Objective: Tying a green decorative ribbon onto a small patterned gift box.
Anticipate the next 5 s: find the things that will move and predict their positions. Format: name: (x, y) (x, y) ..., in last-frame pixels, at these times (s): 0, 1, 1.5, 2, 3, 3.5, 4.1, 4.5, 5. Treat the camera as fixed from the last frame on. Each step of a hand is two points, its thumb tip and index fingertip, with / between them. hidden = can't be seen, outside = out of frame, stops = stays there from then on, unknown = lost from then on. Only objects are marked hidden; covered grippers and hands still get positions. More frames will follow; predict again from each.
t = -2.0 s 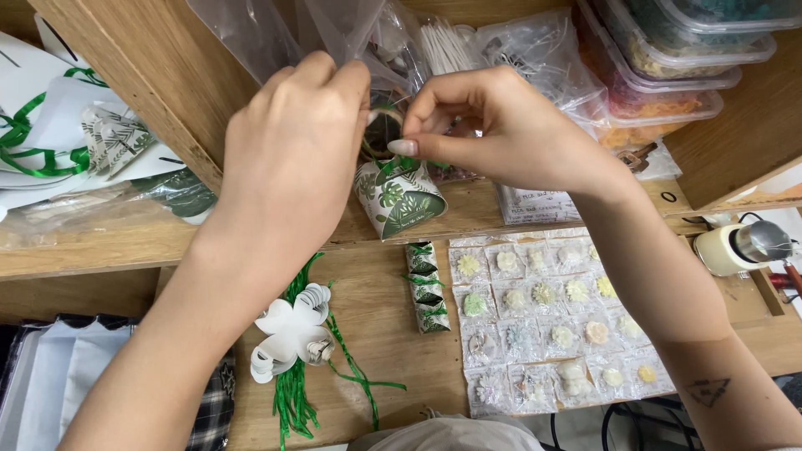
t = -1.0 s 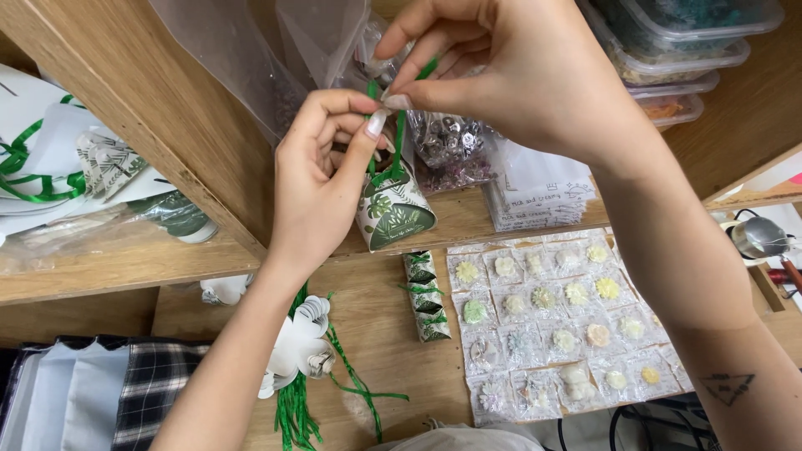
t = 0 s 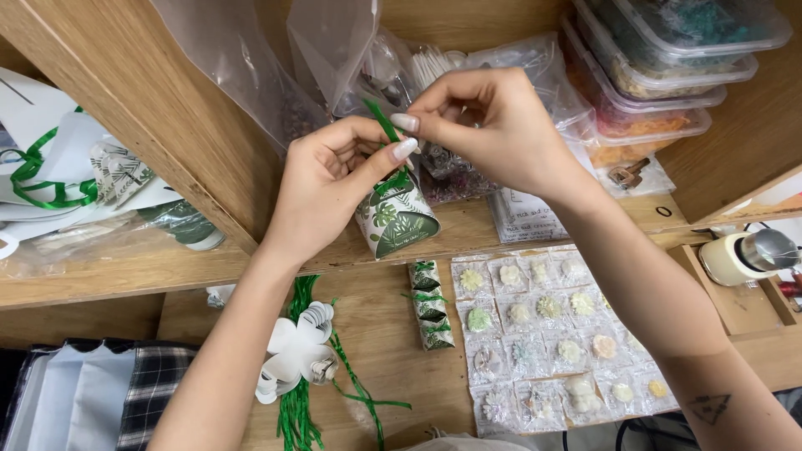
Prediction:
green ribbon: (388, 140) (399, 160) (392, 171) (399, 176) (386, 175) (389, 172) (390, 170) (391, 189) (390, 189)
left hand: (398, 153)/(402, 144) (390, 172)/(394, 151) (375, 157)/(389, 135) (381, 164)/(385, 154) (352, 193)/(342, 188) (347, 192)/(335, 189) (345, 190)/(332, 191) (324, 198)/(325, 178) (344, 195)/(348, 217)
right hand: (408, 127)/(409, 131) (405, 218)/(406, 131) (413, 162)/(390, 143) (405, 162)/(393, 151) (440, 158)/(444, 159) (444, 159)/(449, 159) (452, 157)/(460, 161) (470, 152)/(455, 115) (419, 187)/(408, 169)

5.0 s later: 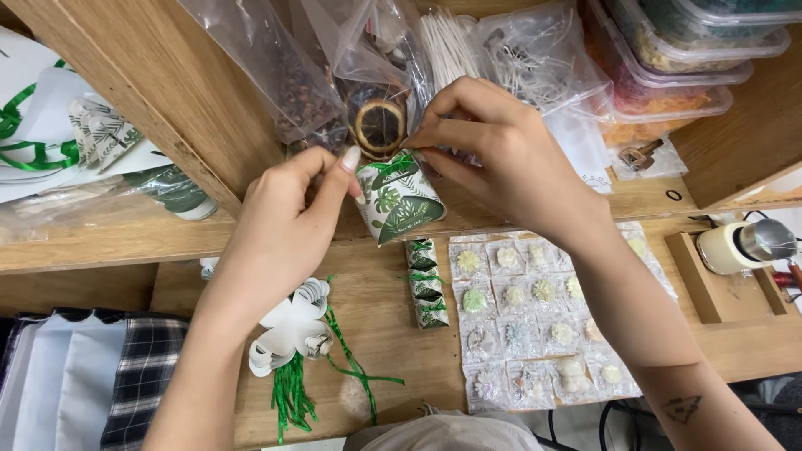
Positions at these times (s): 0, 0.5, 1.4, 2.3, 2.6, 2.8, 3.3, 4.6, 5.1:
leaf-patterned gift box: (399, 200) (399, 199) (392, 192) (388, 188) (398, 194) (400, 198) (399, 202) (400, 198) (406, 195)
left hand: (346, 169)/(349, 193) (361, 148)/(383, 145) (372, 149)/(376, 126) (376, 137)/(384, 121) (381, 144)/(389, 124) (387, 151)/(392, 131) (402, 169)/(404, 138) (409, 178)/(409, 160) (403, 184)/(409, 165)
right hand: (427, 163)/(416, 142) (425, 141)/(418, 125) (428, 139)/(420, 128) (427, 147)/(418, 126) (431, 138)/(423, 122) (428, 141)/(420, 124) (424, 159)/(418, 134) (424, 156)/(393, 128) (451, 146)/(428, 134)

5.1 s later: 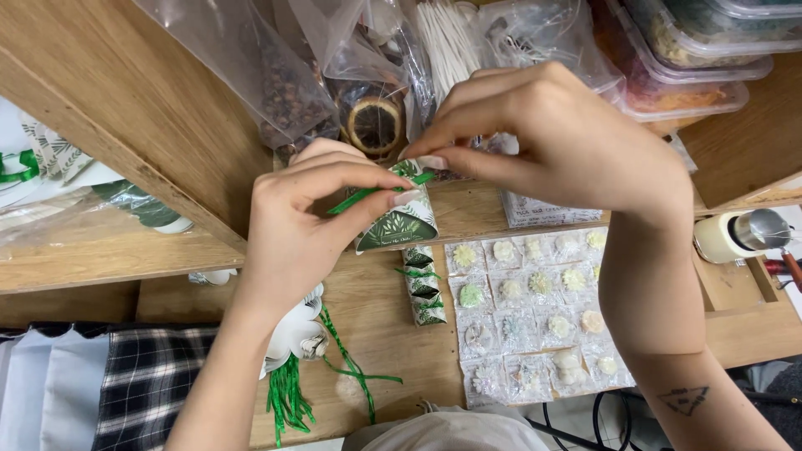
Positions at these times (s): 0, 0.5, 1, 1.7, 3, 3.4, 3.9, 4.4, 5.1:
green ribbon: (388, 185) (399, 180) (376, 185) (389, 172) (391, 169) (385, 184) (382, 187) (385, 189) (392, 175)
left hand: (393, 198)/(400, 179) (391, 199)/(397, 180) (392, 190)/(391, 176) (381, 164)/(369, 158) (385, 173)/(380, 164) (375, 174)/(374, 163) (375, 175)/(378, 147) (377, 179)/(380, 151) (374, 181)/(377, 158)
right hand: (446, 158)/(420, 145) (437, 177)/(413, 158) (425, 185)/(409, 165) (424, 152)/(417, 133) (417, 156)/(410, 140) (415, 186)/(417, 171) (417, 192)/(410, 172) (417, 197)/(407, 179) (425, 165)/(389, 132)

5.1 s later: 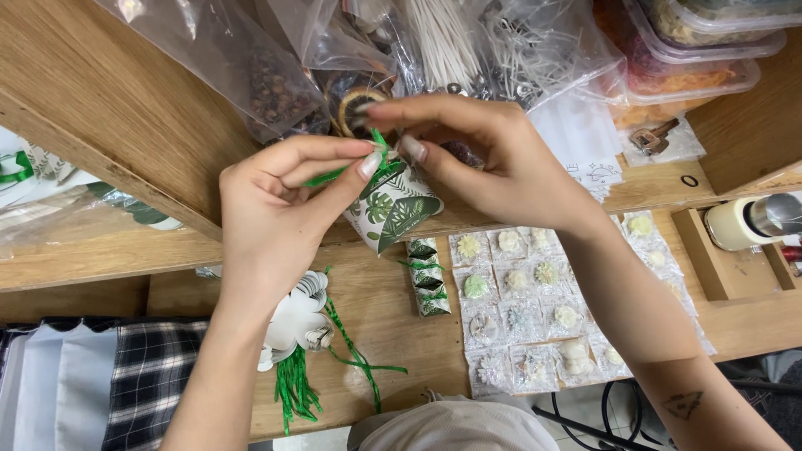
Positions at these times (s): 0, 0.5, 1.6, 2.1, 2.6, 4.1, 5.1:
leaf-patterned gift box: (393, 205) (393, 206) (391, 201) (392, 202) (388, 196) (382, 194) (388, 199)
left hand: (364, 168)/(367, 144) (362, 169)/(361, 144) (355, 153)/(346, 126) (361, 154)/(350, 129) (358, 152)/(355, 129) (347, 156)/(342, 147) (418, 232)/(337, 122)
right hand: (416, 150)/(376, 116) (406, 182)/(385, 140) (407, 178)/(387, 129) (382, 187)/(390, 150) (384, 185)/(393, 151) (402, 162)/(398, 158) (439, 175)/(429, 138)

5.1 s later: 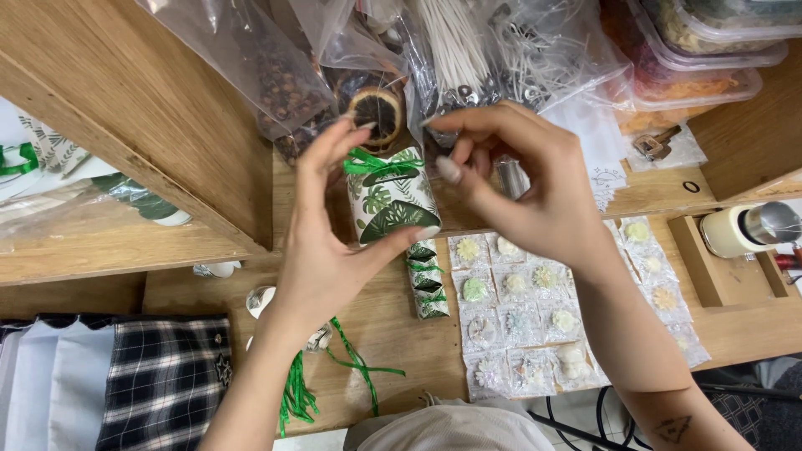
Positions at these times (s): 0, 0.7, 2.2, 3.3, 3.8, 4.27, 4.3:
leaf-patterned gift box: (392, 198) (403, 194) (403, 200) (403, 195) (410, 203) stops
green ribbon: (380, 164) (414, 219) (395, 177) (396, 161) stops
left hand: (421, 231)/(343, 120) (428, 237)/(391, 167) (398, 185)/(391, 160) (402, 177)/(390, 145) (398, 186)/(393, 158) (402, 182)/(396, 151) (402, 181)/(397, 151)
right hand: (444, 174)/(434, 138) (462, 217)/(446, 195) (435, 176)/(426, 161) (450, 157)/(425, 136) (433, 166)/(424, 147) (421, 167)/(423, 150) (421, 167)/(422, 151)

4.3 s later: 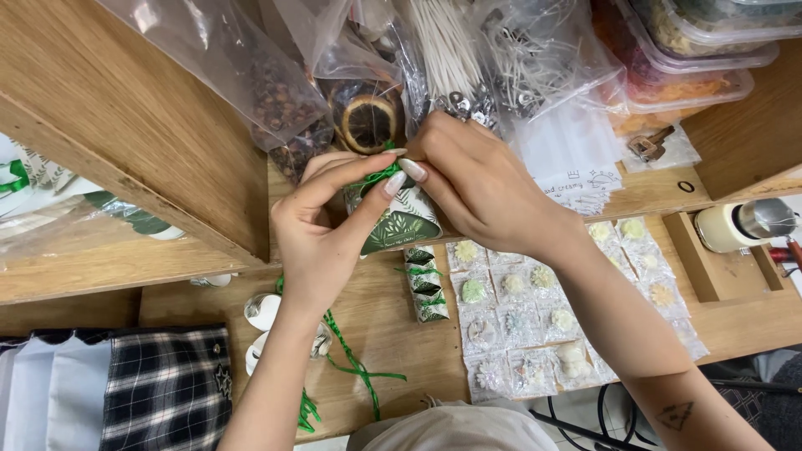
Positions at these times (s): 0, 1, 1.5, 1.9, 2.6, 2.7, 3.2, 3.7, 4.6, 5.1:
green ribbon: (385, 170) (386, 182) (392, 174) (392, 178) (393, 181) (392, 181) (390, 182) (384, 177) (378, 175) (369, 185)
left hand: (392, 187)/(387, 157) (396, 185)/(393, 167) (395, 187)/(390, 176) (377, 197)/(369, 148) (375, 177)/(364, 175) (370, 180)/(361, 177) (360, 187)/(348, 193) (376, 202)/(319, 157) (364, 195)/(355, 185) (359, 199)/(353, 196)
right hand: (410, 174)/(411, 157) (420, 181)/(432, 174) (434, 181)/(438, 175) (429, 169)/(436, 166) (422, 171)/(431, 169) (424, 172)/(432, 168) (436, 168)/(439, 167) (469, 149)/(465, 138) (405, 174)/(389, 149) (353, 183)/(361, 169)

